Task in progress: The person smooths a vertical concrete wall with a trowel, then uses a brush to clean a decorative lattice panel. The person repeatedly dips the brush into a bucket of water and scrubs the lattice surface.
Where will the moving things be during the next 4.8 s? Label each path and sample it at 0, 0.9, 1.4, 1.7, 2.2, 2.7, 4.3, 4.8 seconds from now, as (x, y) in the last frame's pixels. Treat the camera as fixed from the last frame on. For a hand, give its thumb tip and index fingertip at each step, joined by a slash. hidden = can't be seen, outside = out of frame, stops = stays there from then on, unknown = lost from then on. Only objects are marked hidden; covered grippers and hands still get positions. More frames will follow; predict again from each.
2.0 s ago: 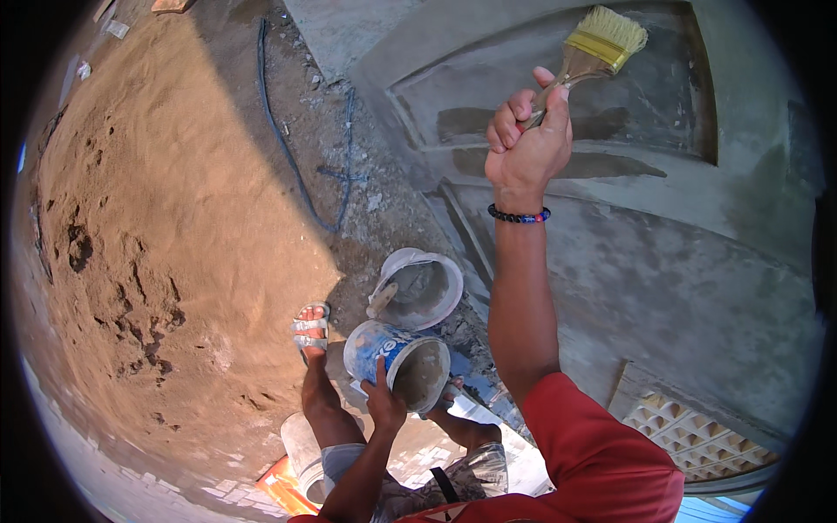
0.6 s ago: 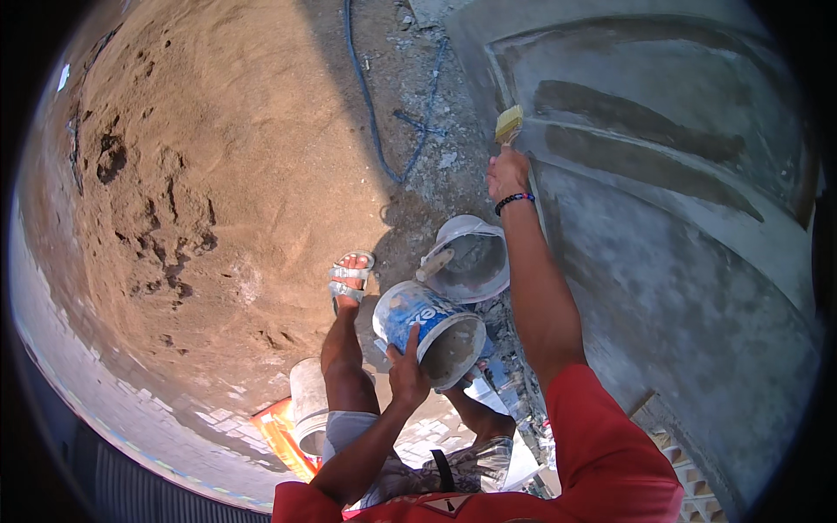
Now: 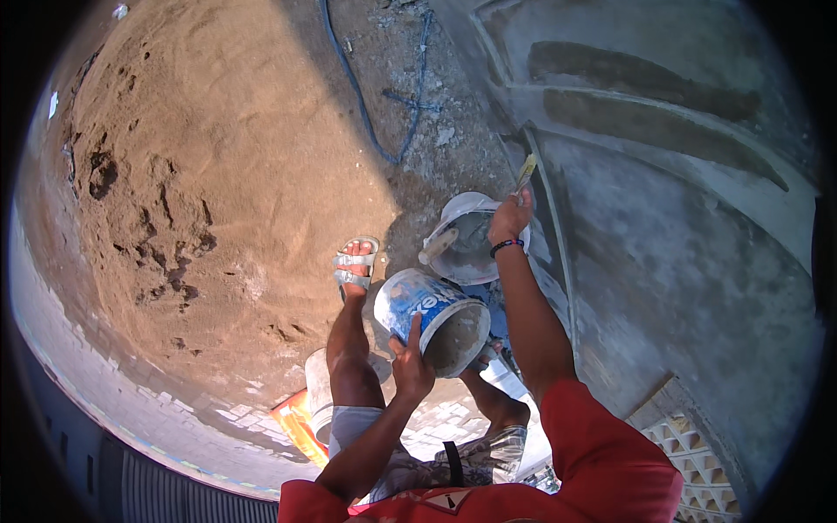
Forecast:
yellow-bristled paintbrush: (524, 177) (579, 139) (795, 385) (681, 177) (693, 213) (600, 421) hidden hidden
white and blue water bucket: (432, 323) (436, 334) (423, 342) (404, 339) (364, 333) (411, 371) (556, 398) (564, 392)
left hand: (420, 358)/(415, 316) (413, 357)/(411, 319) (388, 373)/(379, 331) (370, 367)/(350, 324) (323, 366)/(305, 312) (379, 379)/(376, 339) (537, 418)/(566, 369) (542, 413)/(565, 366)
right hand: (514, 195)/(523, 189) (557, 181)/(576, 164) (762, 427)/(773, 395) (660, 234)/(669, 205) (674, 270)/(683, 242) (582, 436)/(586, 427) unknown

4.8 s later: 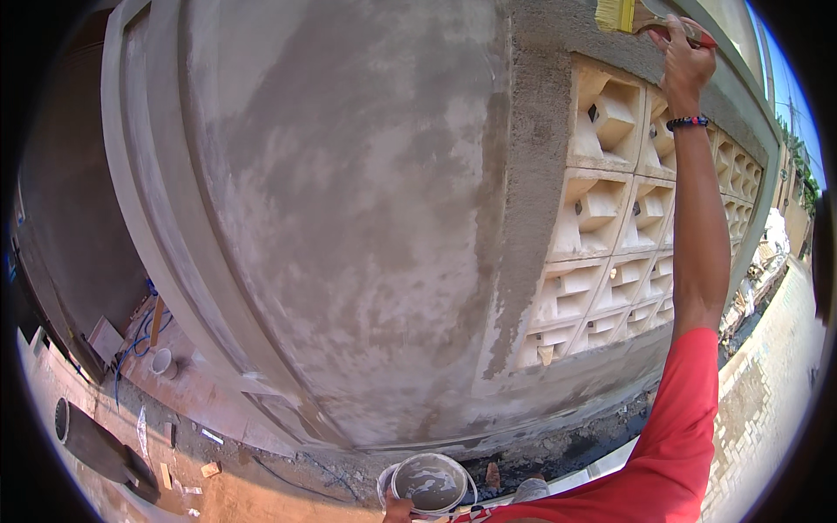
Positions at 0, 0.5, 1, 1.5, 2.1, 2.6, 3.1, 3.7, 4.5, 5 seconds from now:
yellow-bristled paintbrush: (641, 17) (497, 71) (505, 7) (497, 289) (421, 492) (446, 501) (521, 472) (564, 448) (630, 409) (620, 386)
white and blue water bucket: (428, 485) (413, 496) (390, 503) (392, 508) (400, 512) (420, 517) (492, 488) (538, 462) (623, 422) (611, 398)
left hand: (411, 503)/(398, 483) (393, 508)/(385, 486) (368, 510)/(362, 493) (371, 514)/(363, 498) (380, 522)/(376, 503) (399, 521)/(400, 501) (469, 496)/(468, 476) (519, 469)/(518, 448) (607, 437)/(589, 417) (598, 416)/(575, 397)
right hand: (672, 13)/(673, 14) (500, 82)/(500, 77) outside (489, 330)/(486, 321) (429, 504)/(429, 498) (446, 522)/(445, 516) (523, 484)/(522, 478) (567, 458)/(568, 452) (630, 410)/(629, 405) (630, 374)/(630, 371)

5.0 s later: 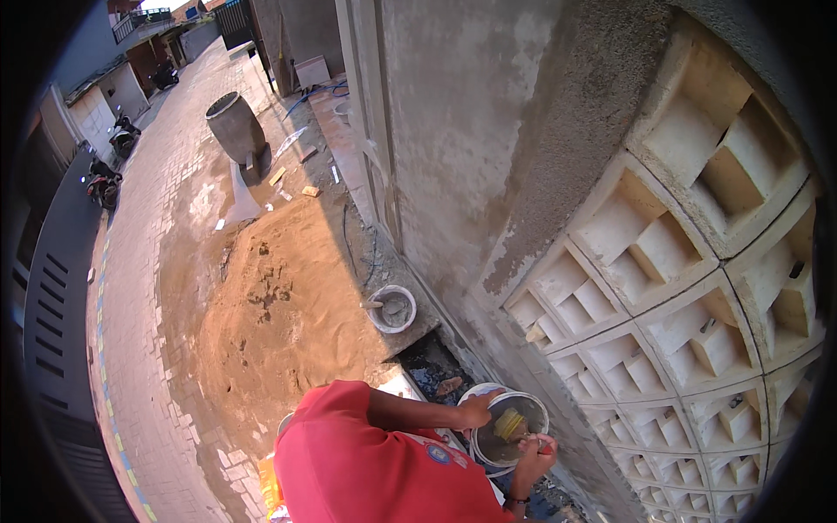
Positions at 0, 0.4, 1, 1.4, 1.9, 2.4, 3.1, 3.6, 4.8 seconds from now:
yellow-bristled paintbrush: (521, 431) (613, 394) hidden hidden hidden hidden (544, 446) hidden (542, 448)
white and blue water bucket: (507, 428) (485, 400) (467, 393) (481, 408) (497, 423) (501, 424) (537, 456) (523, 447) (533, 450)
left hand: (483, 416)/(502, 387) (461, 393)/(472, 363) (443, 388)/(457, 360) (458, 405)/(473, 378) (470, 417)/(487, 393) (478, 419)/(497, 396) (517, 446)/(539, 424) (502, 435)/(524, 415) (515, 435)/(536, 419)
right hand: (536, 439)/(541, 439) (635, 427)/(639, 424) unknown

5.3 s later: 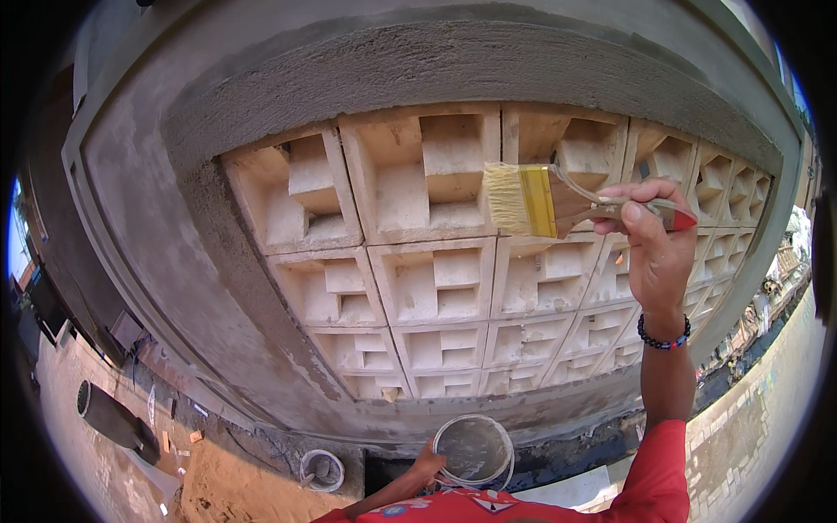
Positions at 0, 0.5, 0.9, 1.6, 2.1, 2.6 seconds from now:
yellow-bristled paintbrush: (568, 203) (693, 80) (633, 343) (477, 474) (500, 464) (726, 249)
white and blue water bucket: (472, 451) (436, 453) (440, 459) (478, 470) (499, 458) (519, 454)
left hand: (445, 462)/(442, 436) (413, 464)/(406, 439) (412, 468)/(413, 444) (448, 469)/(461, 447) (469, 465)/(474, 441) (501, 465)/(495, 443)
right hand: (624, 210)/(623, 195) (731, 92)/(727, 84) (664, 351)/(666, 346) (472, 488)/(471, 482) (500, 474)/(500, 469) (751, 264)/(751, 256)

